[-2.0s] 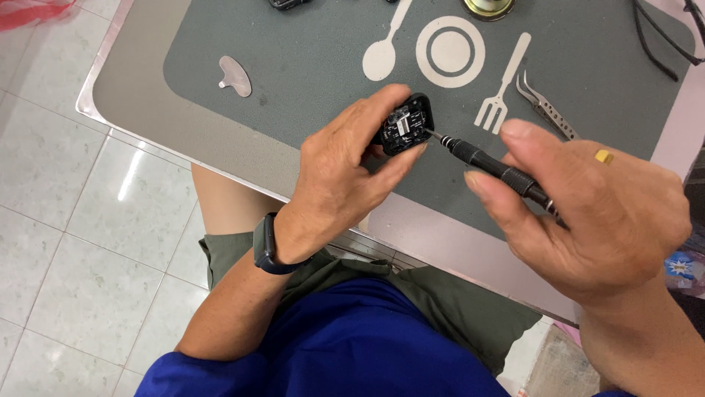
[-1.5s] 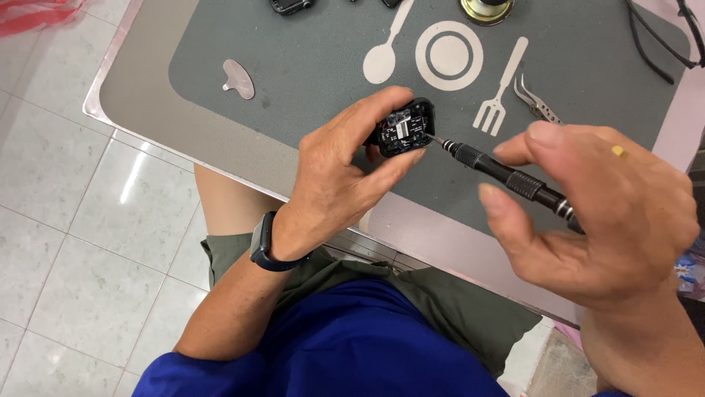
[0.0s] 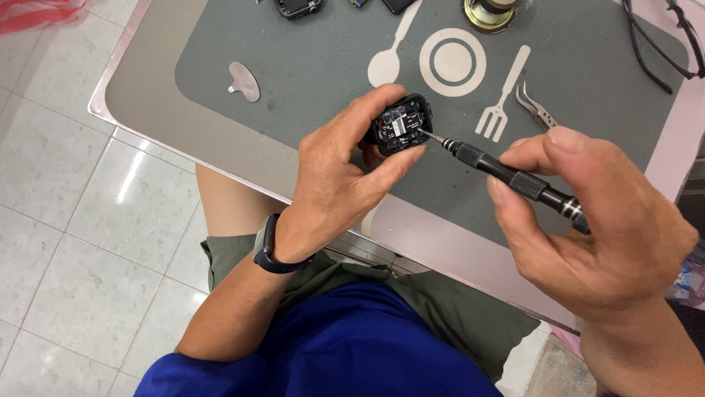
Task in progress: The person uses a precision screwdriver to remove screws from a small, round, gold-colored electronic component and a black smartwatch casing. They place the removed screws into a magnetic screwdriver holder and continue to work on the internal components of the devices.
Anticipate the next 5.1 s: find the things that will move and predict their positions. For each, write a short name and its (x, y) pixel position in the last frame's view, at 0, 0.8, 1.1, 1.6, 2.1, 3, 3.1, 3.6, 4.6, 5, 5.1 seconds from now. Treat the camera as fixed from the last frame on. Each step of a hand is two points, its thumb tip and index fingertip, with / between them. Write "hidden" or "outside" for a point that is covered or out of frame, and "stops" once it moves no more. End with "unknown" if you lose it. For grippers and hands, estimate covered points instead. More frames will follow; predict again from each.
black precision screwdriver: (503, 172) (498, 176) (498, 175) (494, 175) (495, 177) (492, 183) (493, 183) (496, 185) (493, 191) stops
black open smartwatch casing: (401, 125) (404, 125) (404, 125) (408, 130) (408, 131) (408, 134) stops
left hand: (416, 146)/(402, 95) (416, 146)/(407, 97) (417, 145)/(407, 97) (419, 144)/(415, 102) (420, 147)/(415, 103) (420, 151)/(413, 105) (420, 152)/(414, 107) (422, 153)/(416, 110) stops
right hand: (505, 163)/(554, 141) (499, 165)/(536, 141) (495, 165)/(531, 146) (488, 169)/(521, 148) (488, 181)/(522, 147) (487, 187)/(508, 169) (482, 189)/(504, 166) (496, 182)/(519, 177) (499, 203)/(529, 174) (497, 200)/(526, 174) (501, 193)/(517, 184)

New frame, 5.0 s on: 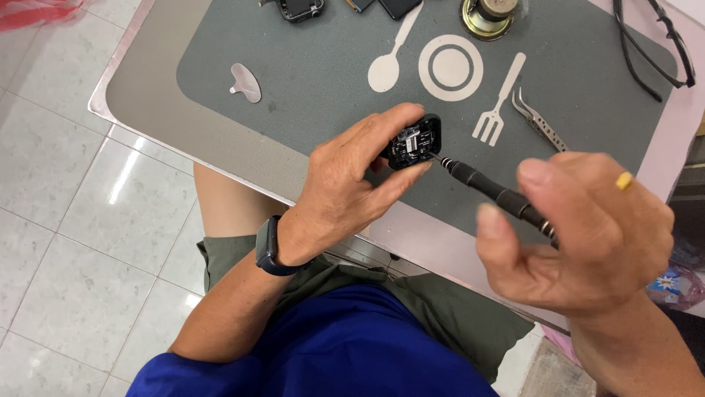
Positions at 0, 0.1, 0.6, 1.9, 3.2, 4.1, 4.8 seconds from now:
black precision screwdriver: (495, 193) (492, 192) (484, 191) (491, 191) (484, 189) (444, 161) hidden
black open smartwatch casing: (413, 142) (413, 142) (413, 142) (414, 143) (412, 143) (388, 133) (390, 136)
left hand: (425, 157)/(421, 116) (425, 158)/(420, 116) (425, 157)/(421, 117) (424, 155)/(422, 120) (421, 163)/(416, 115) (385, 154)/(398, 102) (393, 156)/(396, 108)
right hand: (498, 202)/(527, 177) (502, 195)/(518, 186) (493, 198)/(513, 194) (496, 199)/(515, 175) (489, 186)/(501, 166) (446, 150)/(444, 137) (442, 161)/(425, 149)

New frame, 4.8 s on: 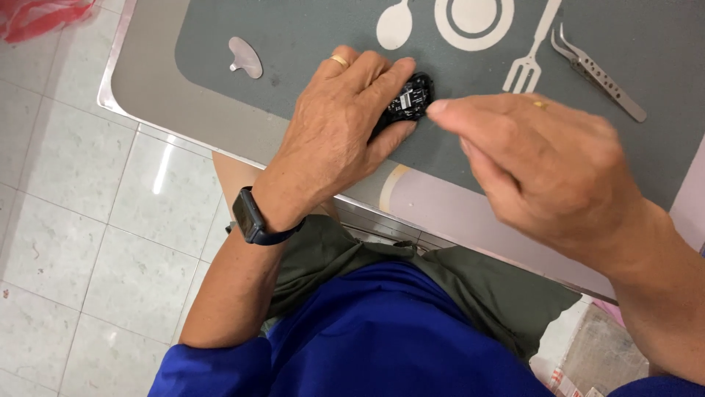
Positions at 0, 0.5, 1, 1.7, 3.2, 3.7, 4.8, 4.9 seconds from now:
black precision screwdriver: hidden hidden (454, 120) (469, 124) (449, 123) (477, 125) (477, 129) (448, 125)
left hand: (411, 122)/(410, 66) (411, 120)/(412, 64) (413, 119)/(414, 65) (416, 120)/(414, 63) (410, 123)/(417, 64) (410, 123)/(417, 65) (400, 132)/(416, 62) (397, 129)/(416, 62)
right hand: (465, 122)/(444, 110) (470, 117)/(446, 106) (468, 120)/(448, 99) (458, 121)/(457, 95) (458, 120)/(436, 103) (460, 116)/(453, 101) (446, 124)/(464, 102) (464, 111)/(451, 101)

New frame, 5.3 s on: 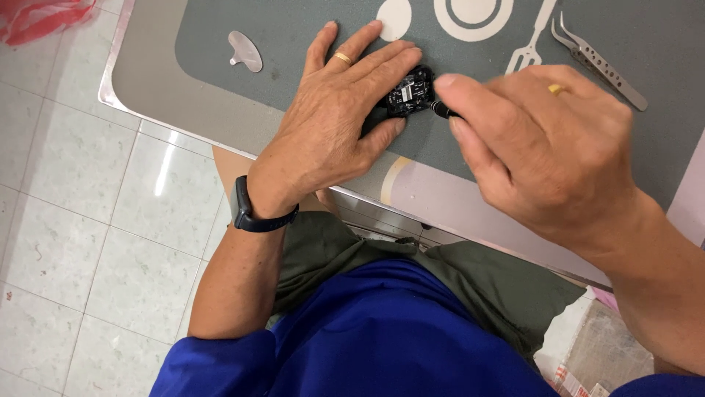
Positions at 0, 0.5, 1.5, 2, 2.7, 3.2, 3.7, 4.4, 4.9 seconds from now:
black precision screwdriver: (452, 112) (472, 117) (478, 119) (463, 121) (453, 117) (470, 120) (473, 124) (445, 125) (453, 129)
right hand: (461, 104)/(455, 88) (448, 124)/(463, 78) (470, 107)/(472, 99) (472, 105)/(467, 101) (461, 109)/(455, 95) (455, 119)/(467, 87) (454, 124)/(472, 98) (460, 128)/(447, 115) (450, 131)/(456, 106)

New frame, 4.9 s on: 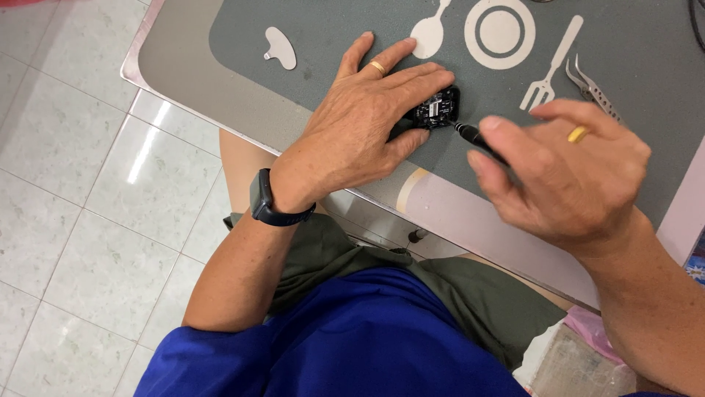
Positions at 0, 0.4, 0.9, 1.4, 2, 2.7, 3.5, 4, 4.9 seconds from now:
black precision screwdriver: (485, 144) (493, 140) (483, 137) (629, 116) (596, 124) (619, 112) outside outside outside
black open smartwatch casing: (435, 108) (435, 107) (439, 106) (445, 105) (447, 108) (445, 100) (419, 117) (417, 126) (426, 118)
left hand: (419, 134)/(450, 77) (420, 135)/(450, 78) (422, 133)/(453, 75) (429, 129)/(459, 73) (431, 132)/(463, 78) (445, 127)/(439, 70) (449, 142)/(451, 81) (433, 152)/(437, 95) (440, 141)/(436, 92)
right hand: (481, 146)/(490, 123) (502, 140)/(497, 116) (483, 146)/(490, 128) (647, 101)/(655, 40) (580, 116)/(580, 64) (605, 110)/(614, 50) outside outside outside

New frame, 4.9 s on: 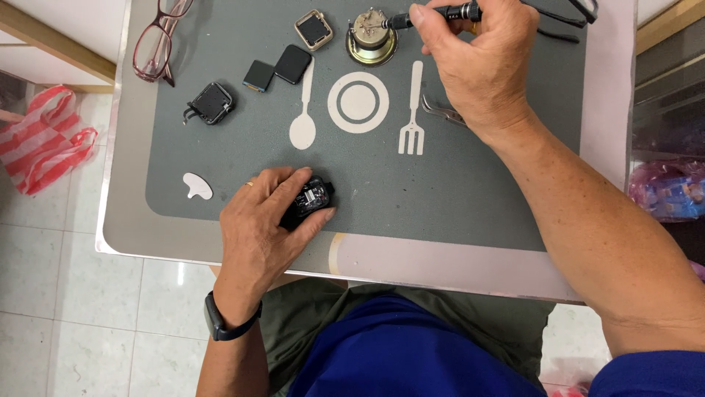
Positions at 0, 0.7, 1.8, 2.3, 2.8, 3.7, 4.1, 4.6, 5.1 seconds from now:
black precision screwdriver: (430, 15) (447, 4) outside outside outside (365, 102) (367, 101) (374, 113) (375, 116)
left hand: (332, 208)/(310, 175) (372, 33)/(368, 15) (366, 28)/(377, 27) (375, 13)/(380, 22) outside/(281, 22) (291, 151)/(280, 141) (281, 148)/(281, 144) (285, 156)/(283, 149) (283, 157)/(282, 154)
right hand: (420, 6)/(430, 14) outside outside unknown

